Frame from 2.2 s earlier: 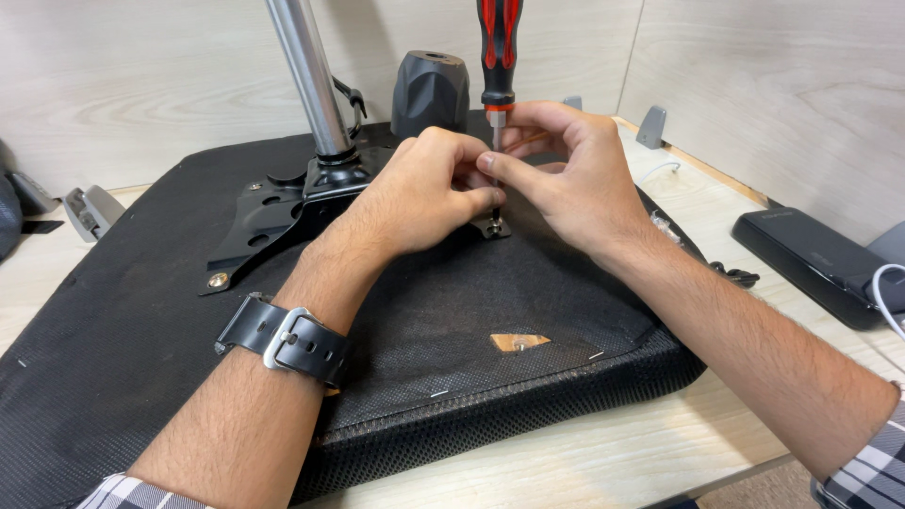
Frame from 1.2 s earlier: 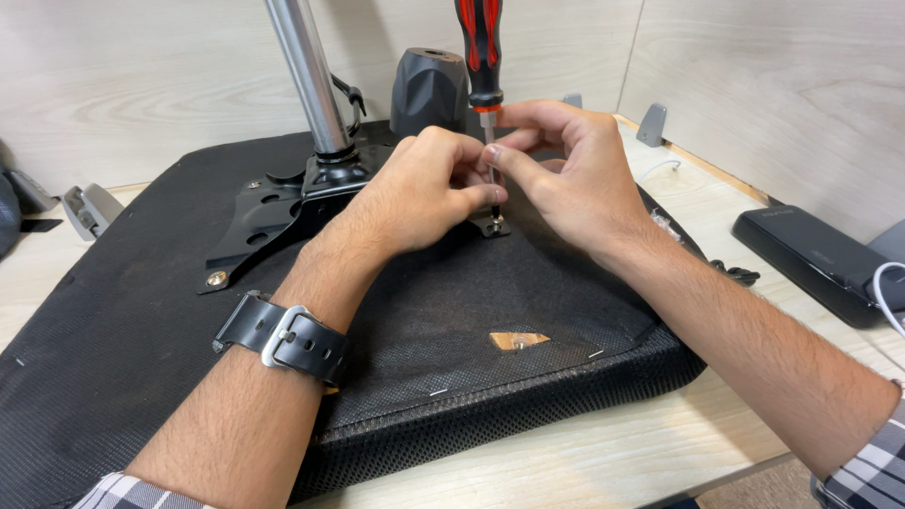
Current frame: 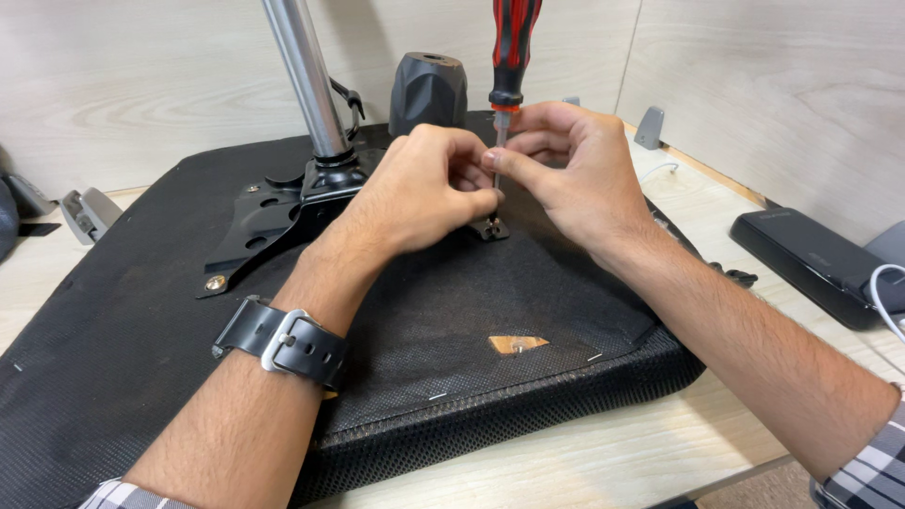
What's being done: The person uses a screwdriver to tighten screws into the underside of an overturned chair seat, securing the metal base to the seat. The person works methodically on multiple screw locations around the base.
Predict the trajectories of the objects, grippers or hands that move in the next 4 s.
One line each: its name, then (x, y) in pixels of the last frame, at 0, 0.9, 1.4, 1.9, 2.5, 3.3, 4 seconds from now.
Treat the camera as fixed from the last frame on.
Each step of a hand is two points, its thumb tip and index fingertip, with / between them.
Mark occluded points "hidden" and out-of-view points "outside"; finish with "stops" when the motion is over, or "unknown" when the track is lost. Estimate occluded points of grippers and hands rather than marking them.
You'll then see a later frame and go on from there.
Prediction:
red and black screwdriver: (506, 99) (484, 97) (482, 99) (478, 97) stops
left hand: (491, 192)/(490, 183) (498, 118)/(492, 139) (494, 128)/(484, 127) (481, 128)/(476, 115) stops
right hand: (496, 157)/(505, 133) (493, 168)/(510, 120) (491, 179)/(506, 152) (484, 186)/(493, 167) (488, 178)/(492, 165) (491, 176)/(490, 160) (495, 177)/(492, 162)

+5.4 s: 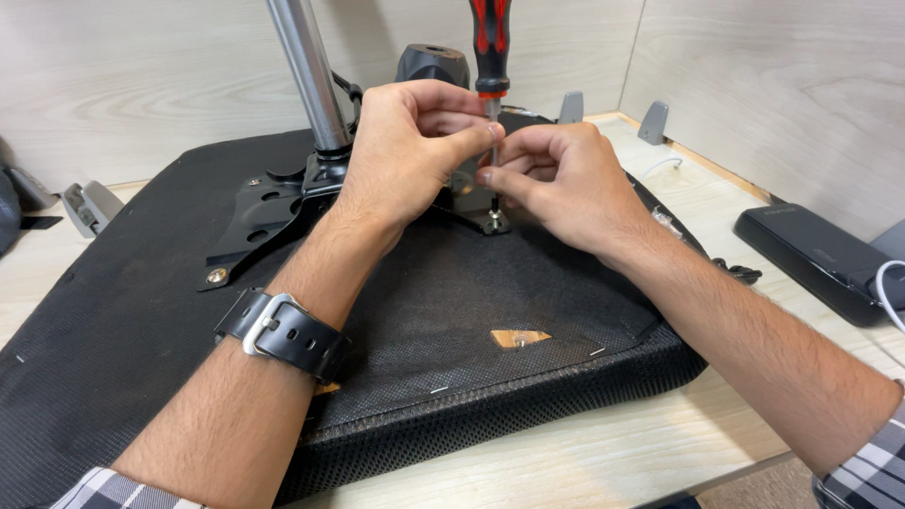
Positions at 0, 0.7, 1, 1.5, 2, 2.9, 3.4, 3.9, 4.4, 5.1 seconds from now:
red and black screwdriver: (492, 86) (485, 86) (483, 85) (474, 86) (481, 85) (468, 87) (490, 86) (483, 83) (487, 81) (493, 78)
left hand: (490, 127)/(487, 105) (483, 130)/(478, 109) (492, 130)/(491, 108) (488, 129)/(485, 123) (487, 130)/(469, 106) (491, 131)/(483, 126) (496, 133)/(491, 117) stops

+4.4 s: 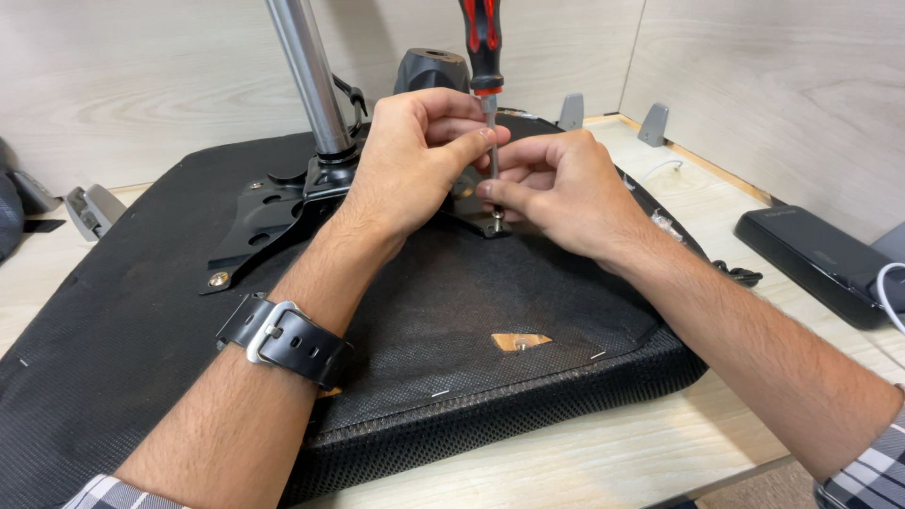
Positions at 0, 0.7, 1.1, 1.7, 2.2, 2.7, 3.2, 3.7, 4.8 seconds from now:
red and black screwdriver: (488, 83) (493, 80) (487, 86) (474, 90) (482, 83) (475, 86) (479, 91) (465, 61) (493, 78)
left hand: (487, 129)/(490, 113) (482, 132)/(493, 115) (489, 140)/(481, 120) (497, 140)/(489, 137) (492, 132)/(503, 136) (498, 137)/(496, 140) (498, 144)/(492, 136) (475, 120)/(470, 118) (505, 131)/(496, 128)
right hand: (488, 188)/(488, 178) (488, 188)/(483, 173) (488, 196)/(489, 182) (490, 197)/(493, 185) (497, 188)/(489, 180) (497, 192)/(497, 181) (484, 222)/(494, 194) (491, 232)/(492, 198) (507, 194)/(502, 170)

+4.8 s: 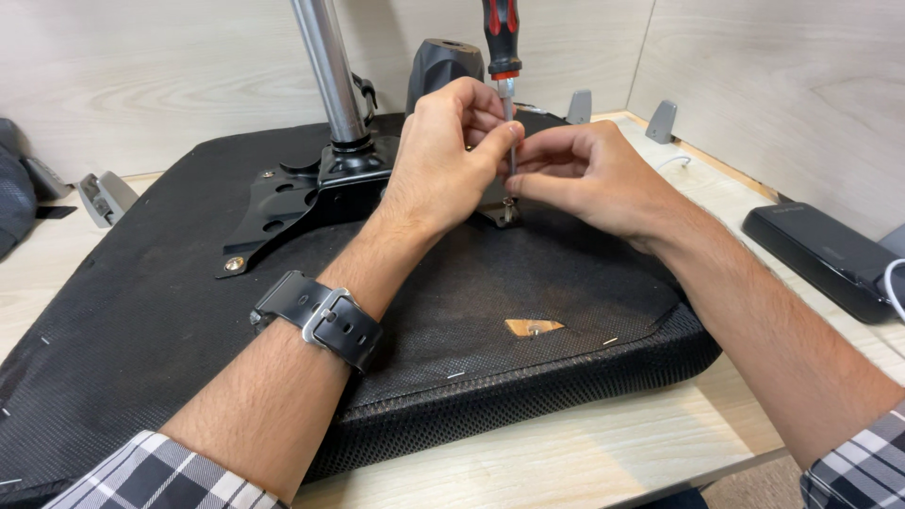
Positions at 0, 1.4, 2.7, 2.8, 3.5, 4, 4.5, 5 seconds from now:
left hand: (515, 121)/(506, 118) (522, 127)/(529, 131) (522, 121)/(532, 125) (521, 123)/(526, 128) (525, 125)/(528, 138) (524, 125)/(521, 134) (516, 121)/(513, 130) (510, 115)/(514, 126)
right hand: (515, 185)/(510, 162) (520, 177)/(510, 160) (513, 183)/(506, 181) (512, 184)/(504, 179) (511, 184)/(500, 187) (507, 184)/(494, 184) stops

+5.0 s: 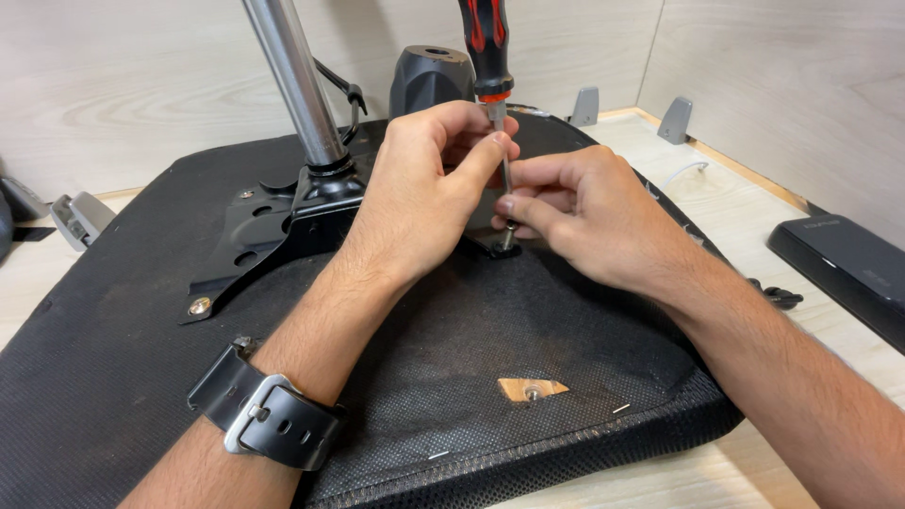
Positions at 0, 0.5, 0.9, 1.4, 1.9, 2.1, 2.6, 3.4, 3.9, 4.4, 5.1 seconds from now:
red and black screwdriver: (493, 88) (504, 86) (504, 85) (502, 88) (496, 88) (509, 88) (505, 88) (486, 65) (466, 46) outside (1, 158)
silver screw: (509, 236) (511, 236) (510, 236) (513, 236) (510, 236) (514, 236) (514, 236) (517, 230) (650, 201) (433, 272) (386, 315)
left hand: (501, 132)/(506, 142) (507, 135)/(509, 135) (507, 137)/(507, 136) (511, 141)/(511, 139) (507, 134)/(512, 141) (514, 140)/(515, 139) (519, 142)/(514, 147) (512, 121)/(504, 133) (494, 100)/(488, 115) (391, 10)/(393, 27) (64, 231)/(82, 227)
right hand: (507, 200)/(488, 197) (505, 207)/(505, 190) (507, 206)/(507, 189) (512, 200)/(499, 189) (507, 208)/(501, 190) (509, 206)/(504, 194) (516, 199)/(498, 200) (517, 218)/(517, 185) (633, 174)/(628, 165) (438, 263)/(452, 247) (153, 246)/(162, 219)

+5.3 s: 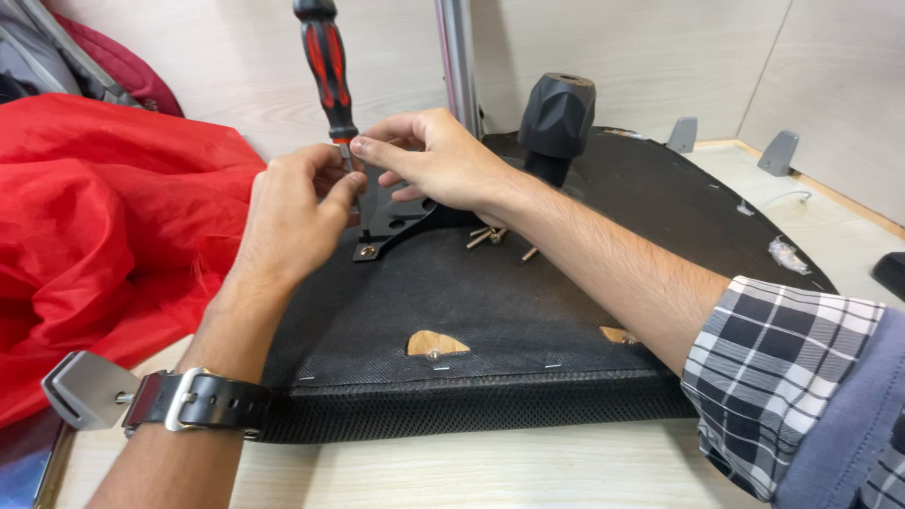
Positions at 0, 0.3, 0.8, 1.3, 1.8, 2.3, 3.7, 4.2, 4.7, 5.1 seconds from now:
red and black screwdriver: (341, 127) (355, 131) (344, 132) (340, 131) (344, 139) (336, 140) (356, 134) (344, 135) (345, 132) (360, 132)
left hand: (358, 173)/(357, 168) (368, 179)/(366, 166) (354, 178)/(359, 171) (359, 181)/(356, 171) (366, 191)/(367, 187) (363, 203)/(372, 189) (375, 214)/(371, 203) (371, 211)/(365, 206) (368, 211)/(371, 194) (375, 215)/(373, 199)
right hand: (360, 145)/(362, 149) (360, 162)/(368, 149) (353, 162)/(358, 156) (347, 162)/(355, 156) (344, 173)/(356, 160) (347, 175)/(350, 159) (354, 175)/(365, 168) (349, 176)/(352, 157) (356, 177)/(357, 161) (357, 178)/(365, 167)

